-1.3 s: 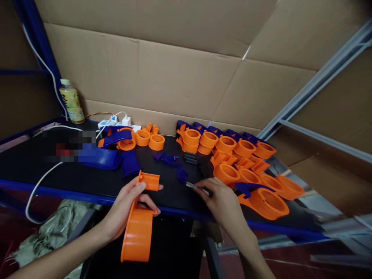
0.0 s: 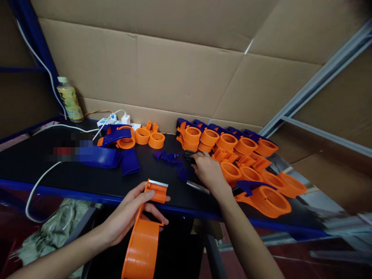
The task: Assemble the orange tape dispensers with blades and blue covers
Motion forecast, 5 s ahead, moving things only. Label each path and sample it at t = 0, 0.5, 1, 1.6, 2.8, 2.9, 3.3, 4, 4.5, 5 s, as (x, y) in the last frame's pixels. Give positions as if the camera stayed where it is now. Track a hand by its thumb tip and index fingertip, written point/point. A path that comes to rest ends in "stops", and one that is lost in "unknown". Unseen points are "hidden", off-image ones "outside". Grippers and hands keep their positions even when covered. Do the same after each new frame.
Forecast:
orange tape dispenser body: (143, 235) (142, 232) (149, 230) (135, 229) (134, 231) (132, 233) (132, 234) (131, 242) (144, 227) (154, 210)
serrated metal blade: (158, 183) (154, 179) (151, 177) (144, 175) (142, 174) (143, 175) (144, 176) (146, 181) hidden hidden
small black roller: hidden (191, 160) (151, 184) (144, 181) (143, 180) (143, 181) (145, 181) (144, 188) (149, 186) hidden
small blue end cap: (183, 174) (183, 174) (183, 174) (182, 172) (158, 180) (159, 182) (153, 188) (152, 197) (154, 186) (138, 181)
left hand: (155, 189)/(161, 189) (153, 185)/(157, 184) (154, 188)/(156, 182) (146, 181)/(152, 185) (143, 180)/(151, 181) (143, 180)/(152, 185) (146, 182)/(149, 190) (151, 195)/(151, 188) (146, 196)/(152, 174) (120, 168)/(145, 161)
right hand: (195, 163)/(191, 158) (194, 162)/(191, 158) (160, 186)/(151, 179) (189, 171)/(184, 167) (162, 185)/(162, 168) (160, 192)/(157, 172) (158, 197)/(153, 178) (161, 203)/(151, 188) (177, 212)/(165, 187) (158, 194)/(152, 193)

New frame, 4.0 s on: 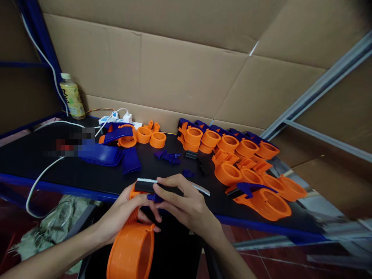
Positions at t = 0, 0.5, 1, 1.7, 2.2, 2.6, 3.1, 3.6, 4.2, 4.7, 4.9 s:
orange tape dispenser body: (131, 241) (145, 227) (154, 210) (138, 210) (141, 202) (152, 201) (152, 205) (148, 206) (146, 208) (157, 192) (172, 139)
serrated metal blade: (147, 181) hidden hidden hidden hidden hidden hidden (130, 188) (133, 203) hidden hidden
small blue end cap: (155, 197) (157, 186) (141, 180) (121, 173) (121, 170) (128, 174) (131, 183) (134, 208) (136, 229) (127, 167) (162, 121)
curved blue cover: (131, 159) (131, 159) (131, 159) (130, 155) (139, 151) (150, 175) (155, 180) (162, 206) (163, 218) (150, 169) (172, 124)
left hand: (152, 195)/(152, 188) (148, 195)/(154, 173) (122, 167)/(147, 160) (126, 168)/(145, 169) (127, 168)/(139, 165) (132, 172)/(133, 168) (141, 185)/(134, 170) (145, 211)/(139, 172) (150, 237)/(148, 180) (130, 172)/(132, 164) (134, 174)/(140, 160)
right hand: (161, 203)/(153, 187) (178, 212)/(167, 187) (160, 194)/(153, 193) (134, 157)/(138, 153) (152, 154)/(147, 149) (166, 182)/(162, 180) (169, 187)/(166, 191) (158, 196)/(156, 180) (158, 201)/(162, 197) (158, 202)/(156, 171) (170, 142)/(177, 130)

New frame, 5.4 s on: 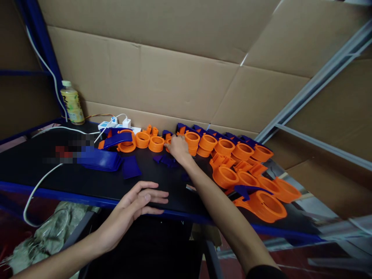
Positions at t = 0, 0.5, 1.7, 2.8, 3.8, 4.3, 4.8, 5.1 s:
orange tape dispenser body: (156, 143) (156, 143) (131, 200) (136, 215) (139, 219) (137, 222) (134, 219) (134, 219)
serrated metal blade: hidden hidden hidden (194, 190) (164, 172) (152, 175) stops
left hand: (148, 190)/(158, 184) (151, 192)/(163, 193) (124, 171)/(140, 171) (146, 178)/(151, 174) (149, 181)/(151, 180) (151, 184)/(153, 180) (149, 180)/(153, 178) (149, 181)/(153, 179)
right hand: (166, 144)/(174, 138) (164, 140)/(167, 138) (157, 213)/(149, 203) (197, 191)/(192, 188) (167, 175)/(161, 169) (161, 183)/(152, 173) (210, 178)/(200, 170) (208, 183)/(198, 176)

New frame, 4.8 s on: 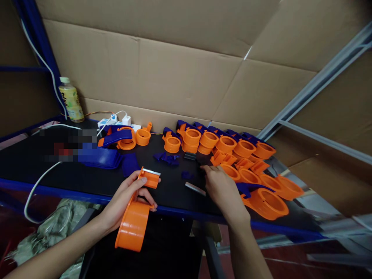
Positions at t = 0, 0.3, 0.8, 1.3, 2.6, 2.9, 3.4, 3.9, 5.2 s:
serrated metal blade: (152, 172) (151, 171) (152, 171) (150, 171) (155, 174) (150, 166) (143, 169) (144, 171) (140, 169)
small black roller: (202, 171) (201, 172) (203, 176) (177, 173) (149, 178) (146, 172) (143, 175) (145, 177) (142, 175)
small blue end cap: (187, 175) (187, 175) (187, 175) (187, 175) (187, 175) (184, 175) (181, 175) (179, 174) (158, 177)
left hand: (149, 178)/(153, 176) (149, 178)/(153, 176) (149, 178)/(154, 176) (148, 178)/(151, 176) (150, 185)/(152, 175) (139, 176)/(153, 185) (142, 176)/(151, 188) (143, 174)/(156, 185) (140, 173)/(154, 178)
right hand: (211, 176)/(201, 168) (209, 180)/(199, 173) (214, 182)/(197, 173) (177, 178)/(169, 167) (162, 190)/(150, 185) (168, 184)/(160, 173) (171, 178)/(167, 159) (181, 176)/(177, 172) (158, 182)/(156, 164)

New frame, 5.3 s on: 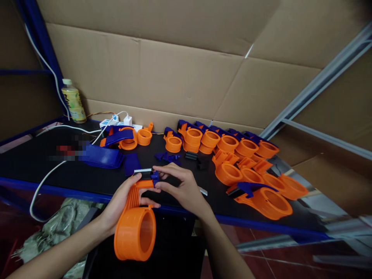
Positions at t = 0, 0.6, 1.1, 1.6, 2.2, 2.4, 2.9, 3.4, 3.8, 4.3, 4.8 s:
orange tape dispenser body: (135, 222) (137, 225) (137, 229) (155, 225) (143, 215) (143, 214) (144, 213) (147, 203) (133, 204) (132, 208) (150, 207)
serrated metal blade: (143, 170) (141, 172) (141, 175) (147, 169) hidden hidden hidden hidden (132, 155) hidden hidden
small blue end cap: (156, 178) (151, 180) (152, 187) (160, 176) (149, 177) (149, 177) (149, 175) hidden hidden hidden (122, 177)
curved blue cover: (131, 164) (131, 164) (131, 164) (131, 164) (131, 164) (131, 164) (131, 164) (140, 165) (145, 165) (149, 166) (165, 165)
left hand: (143, 174)/(154, 180) (150, 183)/(149, 183) (148, 187)/(146, 187) (136, 175)/(150, 168) (137, 182)/(141, 166) (137, 184)/(140, 166) (137, 178)/(141, 164) (116, 161)/(142, 160) (118, 160)/(140, 160) (119, 160)/(143, 160) (125, 168)/(138, 161)
right hand: (157, 183)/(154, 168) (154, 188)/(150, 171) (157, 195)/(152, 177) (165, 186)/(157, 171) (143, 218)/(149, 215) (144, 217)/(149, 213) (145, 210)/(150, 211) (155, 180)/(155, 193) (142, 183)/(137, 167) (148, 186)/(146, 181) (181, 166)/(169, 157)

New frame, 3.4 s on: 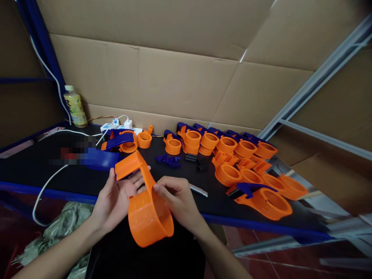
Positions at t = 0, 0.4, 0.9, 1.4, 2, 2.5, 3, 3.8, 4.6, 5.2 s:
orange tape dispenser body: (146, 205) (133, 205) (132, 210) (150, 208) (157, 204) (157, 206) (158, 205) (137, 206) (146, 196) (168, 136)
serrated metal blade: hidden (132, 158) hidden hidden hidden hidden (124, 177) (120, 206) (116, 188) hidden
small blue end cap: hidden hidden hidden (122, 180) (128, 184) (127, 188) (129, 187) (129, 228) (125, 201) (160, 121)
curved blue cover: (140, 166) (145, 167) (149, 168) (164, 167) (160, 180) (161, 176) (158, 181) (161, 207) (156, 188) (167, 125)
left hand: (116, 164)/(142, 163) (118, 162)/(140, 163) (119, 163)/(142, 162) (125, 171)/(138, 163) (135, 179)/(134, 171) (134, 184)/(133, 171) (137, 185)/(131, 171) (147, 225)/(134, 180) (141, 195)/(127, 170) (135, 174)/(141, 162)
right hand: (154, 181)/(155, 194) (142, 185)/(137, 169) (148, 188)/(146, 183) (180, 168)/(168, 159) (154, 192)/(155, 166) (157, 184)/(159, 164) (153, 194)/(154, 167) (154, 193)/(152, 188) (153, 195)/(150, 172) (167, 135)/(172, 126)

